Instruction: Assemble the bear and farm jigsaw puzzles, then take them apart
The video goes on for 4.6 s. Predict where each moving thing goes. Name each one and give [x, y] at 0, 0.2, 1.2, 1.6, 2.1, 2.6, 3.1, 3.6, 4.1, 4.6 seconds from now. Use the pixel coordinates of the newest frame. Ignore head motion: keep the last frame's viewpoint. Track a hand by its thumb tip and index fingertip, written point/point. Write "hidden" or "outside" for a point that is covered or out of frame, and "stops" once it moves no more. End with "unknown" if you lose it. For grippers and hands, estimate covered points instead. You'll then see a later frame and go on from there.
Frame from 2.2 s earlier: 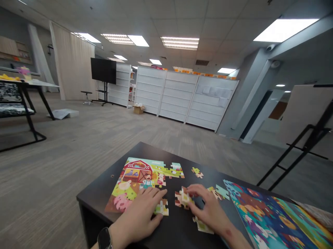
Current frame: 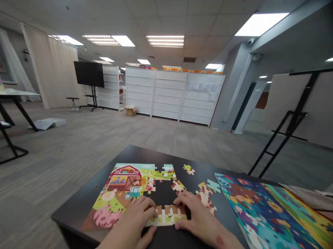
cow rump puzzle piece: [178, 187] [178, 187] [177, 196] [177, 197] [177, 201] [177, 200] [176, 198] [177, 199] [176, 199] [178, 195]
left hand: [150, 227]/[158, 224] [153, 229]/[163, 218] [168, 234]/[178, 225] [168, 236]/[177, 225] [171, 240]/[173, 227] [170, 234]/[176, 226] [163, 232]/[175, 224] [164, 229]/[176, 224] [165, 228]/[176, 226] [170, 233]/[175, 224]
right hand: [176, 228]/[175, 207] [191, 190]/[187, 181] [182, 196]/[177, 187] [182, 199]/[178, 194] [186, 205]/[179, 200] [185, 234]/[177, 211] [182, 231]/[175, 213] [185, 210]/[176, 208] [184, 207]/[176, 197] [184, 194]/[178, 187]

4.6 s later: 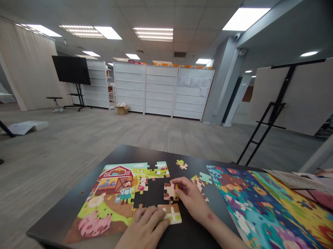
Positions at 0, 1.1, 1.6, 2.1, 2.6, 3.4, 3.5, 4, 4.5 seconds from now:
pink spotted cow puzzle piece: hidden [196, 188] [175, 193] [158, 195] [160, 193] [158, 198] stops
left hand: [163, 230]/[169, 221] [158, 226]/[168, 222] [157, 233]/[164, 208] [154, 191]/[159, 182] [158, 184]/[162, 183] [155, 187]/[160, 190] [155, 188]/[160, 190] [159, 203]/[158, 209] [137, 204]/[143, 204]
right hand: [177, 190]/[171, 183] [199, 188]/[197, 185] [178, 186]/[178, 185] [175, 184]/[172, 179] [175, 187]/[172, 186] [173, 189]/[170, 188] [173, 189]/[169, 188] [204, 186]/[199, 188] [203, 209]/[198, 197]

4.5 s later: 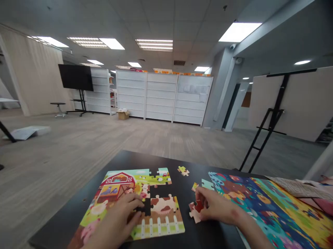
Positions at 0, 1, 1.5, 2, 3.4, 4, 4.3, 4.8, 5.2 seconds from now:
brown spotted cow puzzle piece: [197, 210] [158, 192] [153, 192] [154, 192] [160, 193] stops
yellow-brown edge puzzle piece: [196, 187] [196, 187] [196, 187] [196, 187] [198, 188] [198, 191] [194, 195] hidden hidden
left hand: [139, 213]/[145, 213] [160, 217]/[160, 212] unknown
right hand: [206, 219]/[201, 206] [158, 181]/[155, 178] [160, 187]/[160, 185] [160, 189]/[158, 193] [196, 193]/[195, 188] [195, 185]/[194, 184] [192, 187]/[186, 187] [176, 205]/[170, 210] [176, 207]/[171, 212]

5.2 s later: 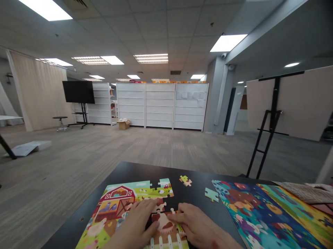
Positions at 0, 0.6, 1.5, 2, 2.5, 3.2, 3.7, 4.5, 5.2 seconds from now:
yellow-brown edge puzzle piece: hidden hidden hidden [206, 200] [166, 191] [190, 203] [186, 201] [185, 199] [181, 201]
light blue sky puzzle piece: [211, 195] [211, 195] [211, 195] [191, 188] [155, 183] [160, 186] stops
left hand: [155, 224]/[163, 203] [159, 223]/[161, 219] unknown
right hand: [179, 222]/[173, 227] [177, 221]/[169, 227] [216, 189]/[211, 189] [191, 187]/[190, 183] [158, 182]/[156, 180] [189, 202]/[184, 191] [182, 195]/[188, 201] [184, 195]/[185, 201] [193, 187]/[187, 181]

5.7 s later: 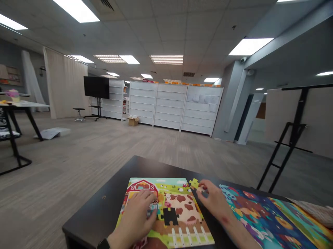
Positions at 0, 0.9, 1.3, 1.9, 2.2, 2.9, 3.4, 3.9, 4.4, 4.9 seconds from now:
farm jigsaw puzzle: [162, 209] [162, 209] [162, 209] [166, 221] [159, 215] [156, 200] [148, 203] [154, 215] [156, 219] [158, 198]
yellow safari jigsaw puzzle: [304, 225] [304, 225] [304, 225] [304, 225] [304, 225] [297, 245] [283, 242] [259, 229] [260, 237] [266, 245]
green and pink puzzle piece: [196, 185] [166, 214] [167, 215] hidden hidden hidden hidden hidden hidden hidden
left hand: [154, 211]/[159, 204] [157, 222]/[167, 214] [160, 225]/[169, 219] [170, 231]/[166, 218] [182, 220]/[171, 214] [159, 200]/[154, 186] [152, 211]/[149, 190] [168, 219]/[164, 199] [166, 219]/[162, 199] [165, 220]/[160, 198]
right hand: [198, 192]/[196, 190] [178, 223]/[173, 227] outside/[167, 219] outside/[185, 230] outside outside/[298, 240] outside/[292, 240] [251, 245]/[246, 222] [251, 245]/[246, 223] unknown

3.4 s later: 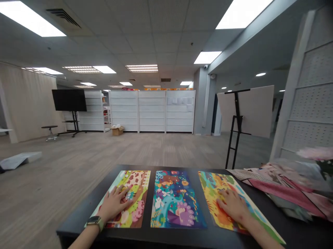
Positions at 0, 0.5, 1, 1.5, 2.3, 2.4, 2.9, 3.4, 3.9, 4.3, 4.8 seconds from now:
farm jigsaw puzzle: [126, 196] [129, 201] [130, 202] [132, 188] [131, 186] [133, 187] [132, 184] [135, 172] stops
yellow safari jigsaw puzzle: [232, 201] [216, 195] [218, 203] [222, 207] [229, 217] [230, 218] [232, 223] [233, 225] [232, 222] [243, 220] [248, 215]
left hand: [131, 201]/[129, 188] [143, 203]/[141, 192] [141, 203]/[140, 192] [141, 205]/[138, 192] [147, 205]/[146, 191] [146, 204]/[145, 190] [152, 203]/[148, 190] [178, 191]/[175, 178] [176, 191]/[174, 180] stops
right hand: [221, 200]/[220, 193] [194, 202]/[196, 191] [195, 203]/[196, 191] unknown

